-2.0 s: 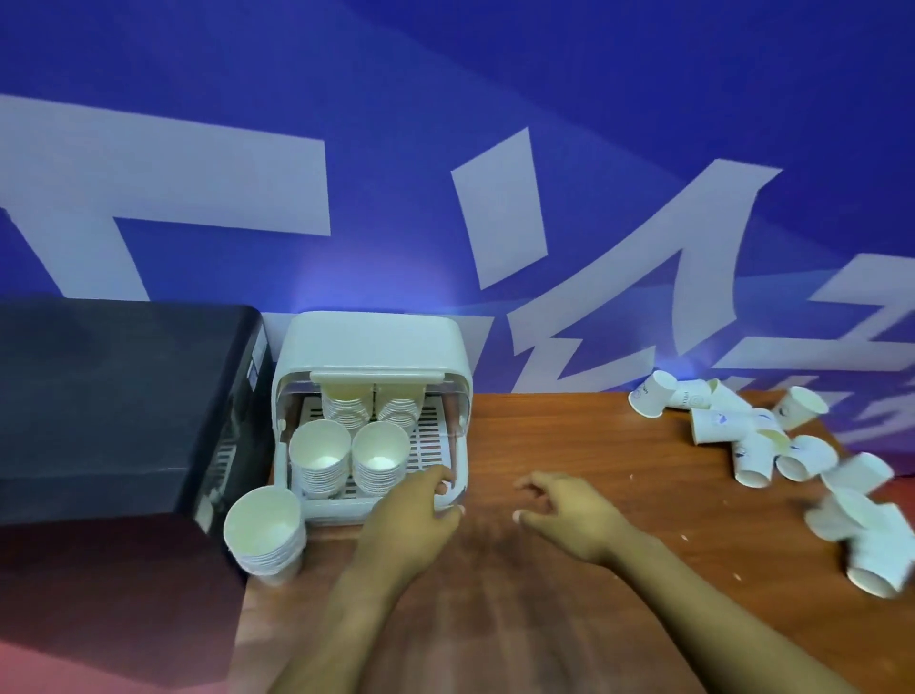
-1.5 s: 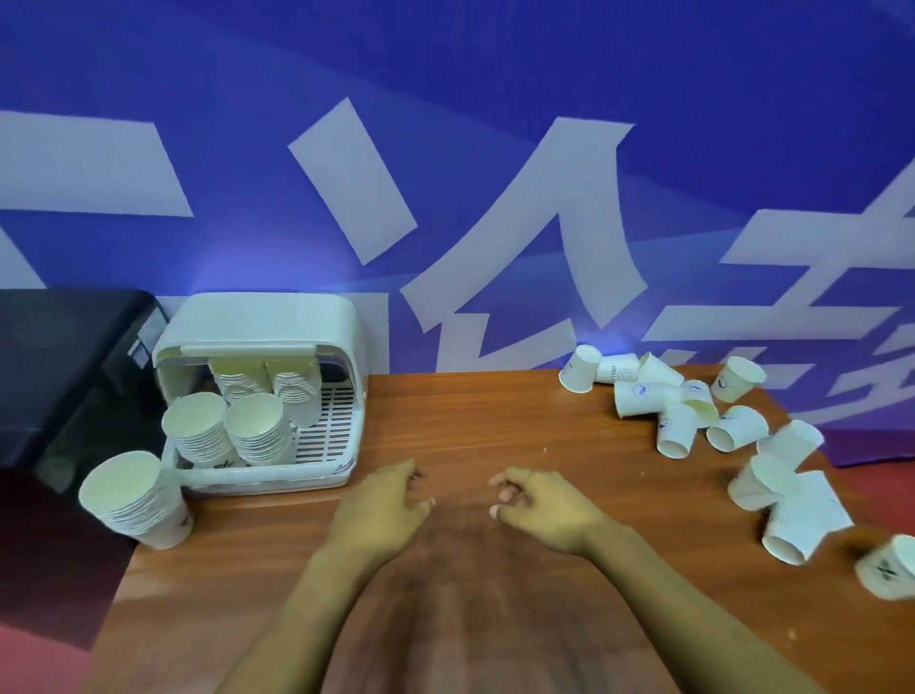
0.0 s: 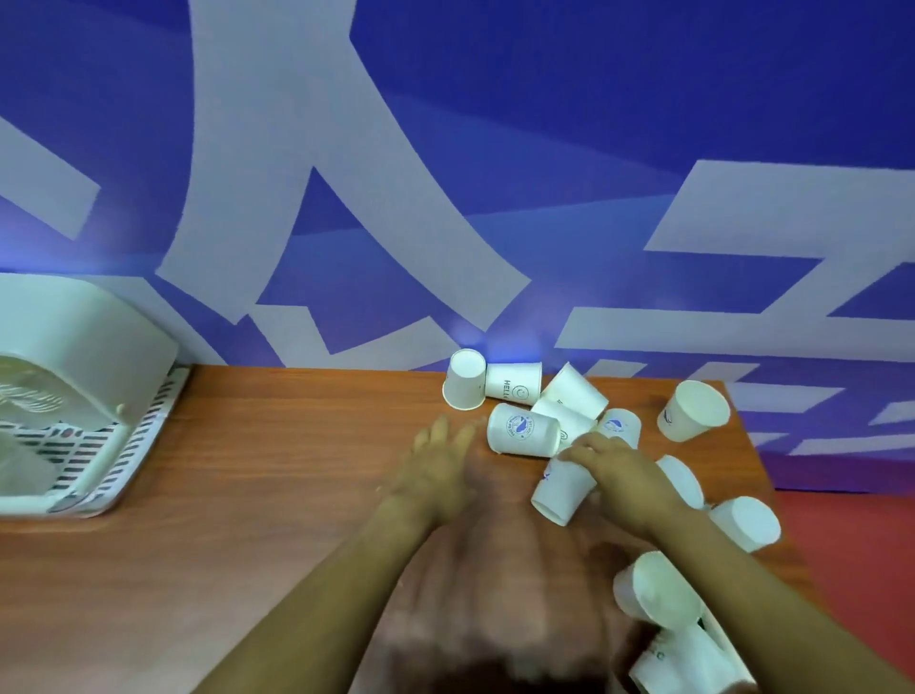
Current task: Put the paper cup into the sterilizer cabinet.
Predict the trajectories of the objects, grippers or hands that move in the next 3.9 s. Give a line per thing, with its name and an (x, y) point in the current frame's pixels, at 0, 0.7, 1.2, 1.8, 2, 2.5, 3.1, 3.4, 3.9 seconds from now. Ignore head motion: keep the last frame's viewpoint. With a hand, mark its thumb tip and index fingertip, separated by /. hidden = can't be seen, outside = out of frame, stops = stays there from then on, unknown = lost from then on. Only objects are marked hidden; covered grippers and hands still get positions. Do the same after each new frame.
white paper cup with blue logo: (523, 431) (521, 443) (401, 497) (56, 585) (5, 589) outside outside outside outside
white paper cup with blue logo: (563, 489) (558, 500) (491, 495) (220, 548) (139, 574) (56, 562) outside outside outside
left hand: (471, 487)/(479, 413) (502, 457)/(503, 421) (408, 521)/(383, 437) (70, 587)/(86, 497) (20, 587)/(44, 495) outside outside outside outside
right hand: (590, 486)/(554, 451) (571, 498)/(554, 457) (494, 514)/(500, 448) (192, 590)/(240, 484) (101, 604)/(160, 509) (10, 565)/(80, 477) outside outside outside

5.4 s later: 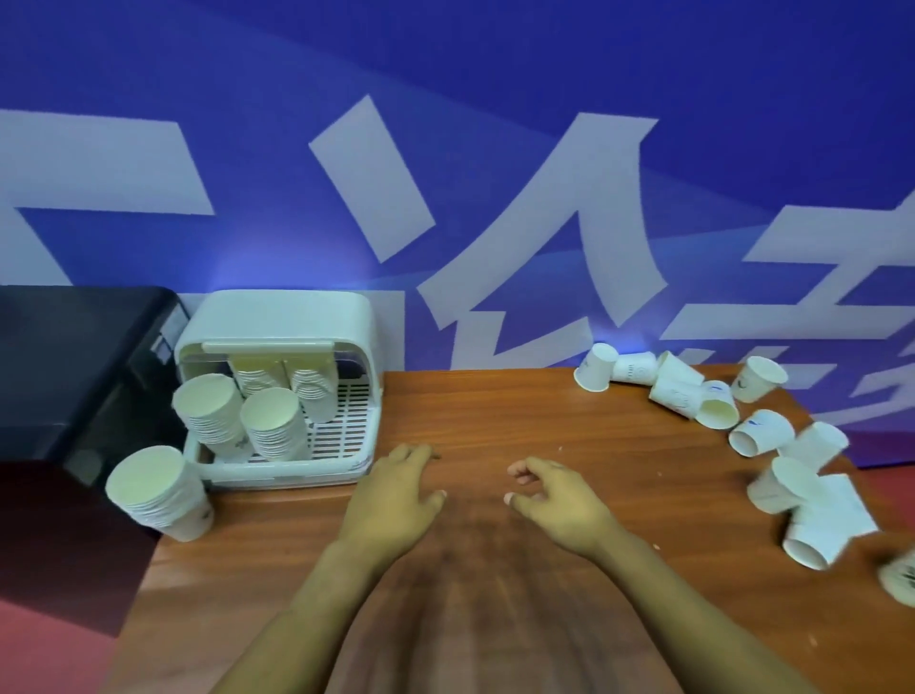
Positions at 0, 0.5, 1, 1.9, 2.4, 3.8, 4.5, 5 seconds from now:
white paper cup: (782, 485) (782, 485) (782, 485) (797, 476) (782, 475) (448, 494) (352, 421) (353, 424)
white paper cup with HELLO print: (816, 534) (816, 534) (816, 534) (814, 534) (804, 536) (533, 511) (471, 480) (451, 466)
left hand: (446, 488)/(443, 448) (557, 520)/(547, 481) (634, 526)/(615, 488) (831, 489)/(802, 443) (805, 481)/(779, 442) (460, 513)/(435, 454) (355, 433)/(346, 386) (355, 438)/(358, 387)
right hand: (506, 494)/(506, 472) (630, 545)/(626, 517) (698, 536)/(684, 510) (850, 527)/(805, 498) (837, 530)/(793, 496) (529, 529)/(531, 462) (455, 487)/(468, 437) (429, 468)/(451, 421)

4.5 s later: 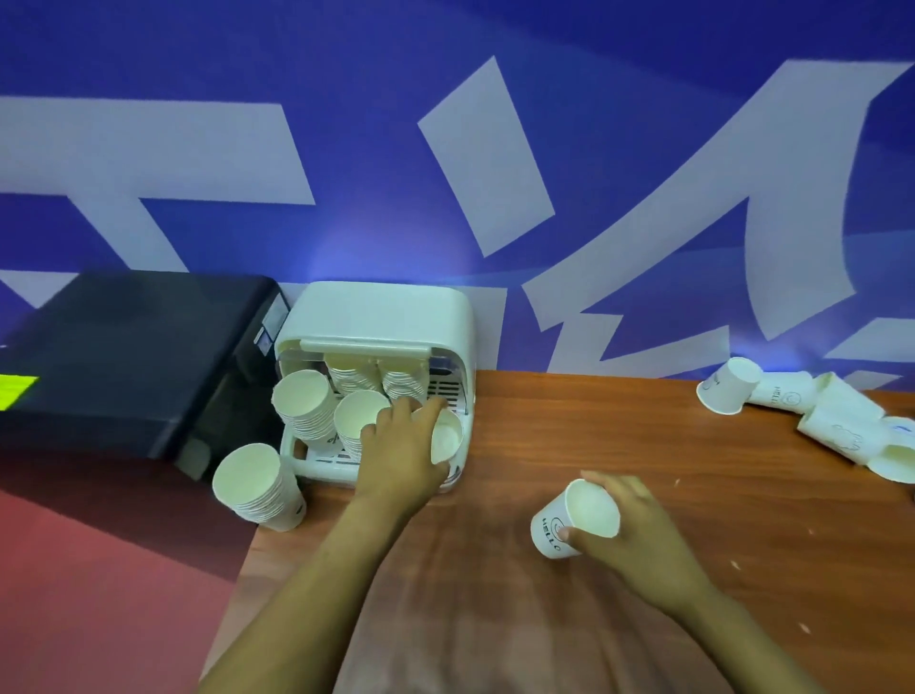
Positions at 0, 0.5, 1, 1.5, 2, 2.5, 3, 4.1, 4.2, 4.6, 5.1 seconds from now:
white paper cup: (445, 438) (443, 435) (411, 430) hidden hidden hidden hidden hidden hidden hidden hidden
white paper cup with HELLO print: (573, 519) (550, 498) (465, 427) (424, 428) stops
white paper cup with deer print: outside outside outside outside outside outside outside outside outside outside (733, 568)
white paper cup with ofo print: outside outside outside outside outside outside outside outside outside outside (901, 621)
left hand: (448, 452)/(440, 398) (445, 450)/(450, 393) (393, 453)/(394, 401) (362, 436)/(365, 386) (434, 524)/(439, 476) outside/(814, 654) outside outside outside outside (829, 596)/(763, 507)
right hand: (559, 534)/(576, 473) (529, 506)/(556, 451) (439, 437)/(467, 378) (398, 446)/(418, 389) (482, 561)/(489, 516) outside outside outside outside outside outside/(896, 545)

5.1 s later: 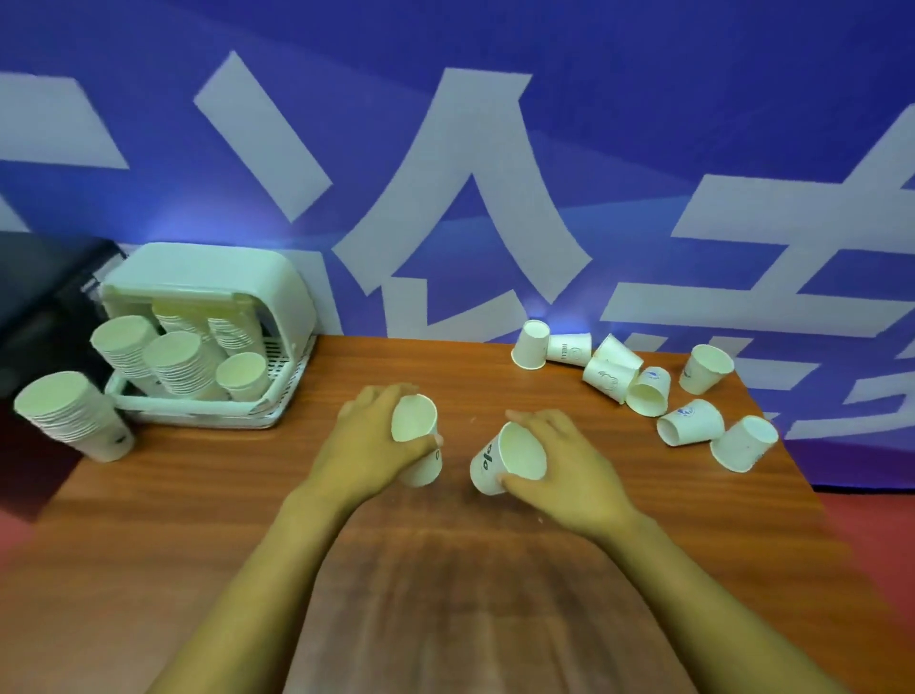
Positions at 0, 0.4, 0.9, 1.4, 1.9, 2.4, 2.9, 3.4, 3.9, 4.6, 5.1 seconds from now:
white paper cup with deer print: (417, 439) (363, 436) (238, 395) (156, 339) (228, 349) (208, 352) hidden hidden hidden hidden hidden
white paper cup with ofo print: (508, 459) (457, 442) (351, 411) (271, 392) (305, 396) (258, 356) (238, 368) stops
left hand: (440, 435)/(420, 383) (382, 438)/(369, 379) (254, 397)/(251, 353) (169, 347)/(166, 306) (239, 358)/(238, 321) (195, 378)/(201, 342) (165, 361)/(168, 318) (202, 396)/(218, 361) (357, 411)/(366, 376) (514, 366)/(520, 336) (541, 344)/(551, 317)
right hand: (501, 474)/(506, 405) (448, 450)/(455, 390) (328, 414)/(352, 362) (237, 390)/(270, 344) (269, 389)/(303, 350) (215, 353)/(241, 309) (189, 371)/(223, 325) (254, 388)/(274, 374) (418, 408)/(424, 393) (583, 360)/(580, 337) (572, 344)/(571, 322)

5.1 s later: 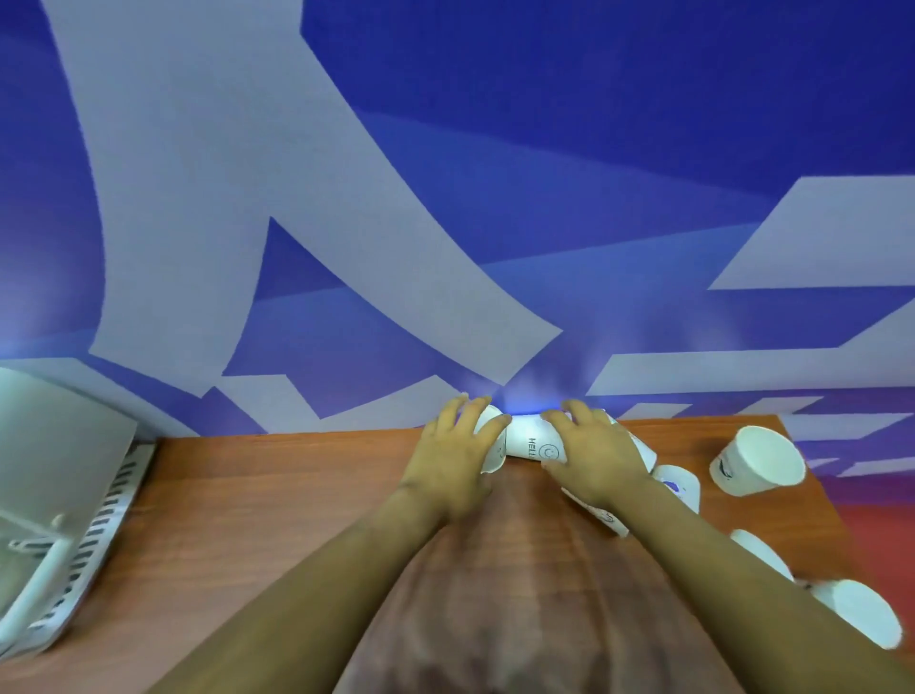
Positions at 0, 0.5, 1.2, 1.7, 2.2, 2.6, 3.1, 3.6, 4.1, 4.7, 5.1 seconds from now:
white paper cup with HELLO print: (490, 439) (477, 447) (377, 539) (252, 611) outside outside outside outside outside hidden hidden
white paper cup with HELLO print: (535, 438) (529, 455) (481, 484) (411, 600) (274, 692) outside outside (19, 630) outside outside outside
left hand: (489, 464)/(506, 411) (452, 492)/(481, 437) (365, 557)/(351, 513) outside/(164, 608) outside outside outside outside outside outside outside
right hand: (542, 452)/(542, 407) (544, 467)/(544, 427) (488, 524)/(484, 446) outside/(405, 565) outside/(234, 651) outside outside outside outside outside outside

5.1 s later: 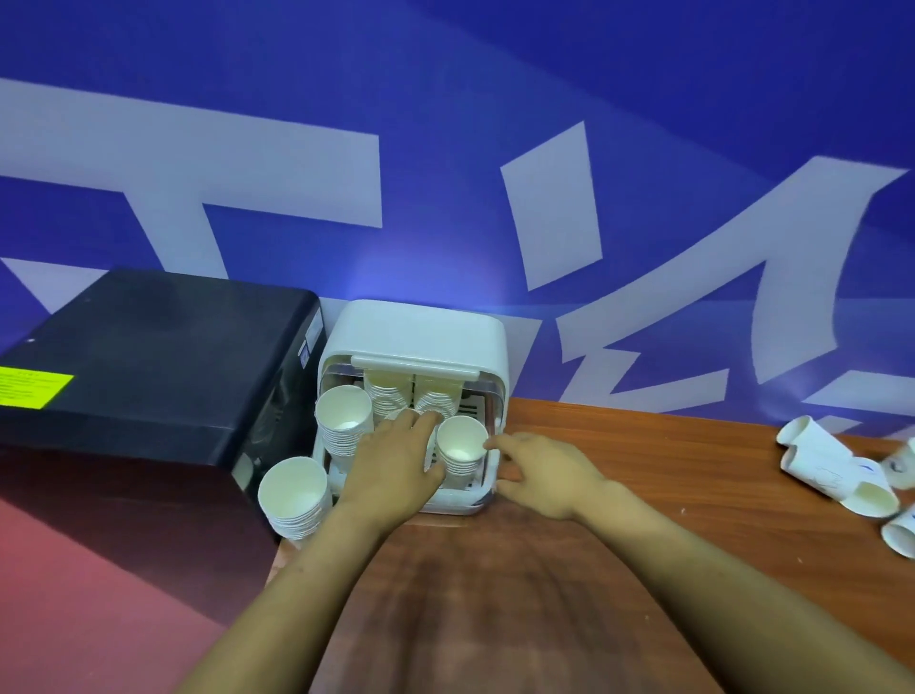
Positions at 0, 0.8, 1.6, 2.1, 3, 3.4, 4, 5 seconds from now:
white paper cup with blue logo: (902, 532) (902, 532) (902, 532) (892, 530) (861, 556) (815, 537) (662, 542) (480, 457)
white paper cup with blue logo: outside outside outside outside outside outside (819, 544) (602, 501)
left hand: (445, 453)/(441, 407) (793, 583)/(766, 540) (910, 575)/(875, 536) outside outside outside (802, 594)/(731, 530) (522, 467)/(512, 405)
right hand: (492, 477)/(481, 435) (861, 610)/(833, 580) outside outside outside outside (868, 577)/(860, 513) (607, 508)/(609, 444)

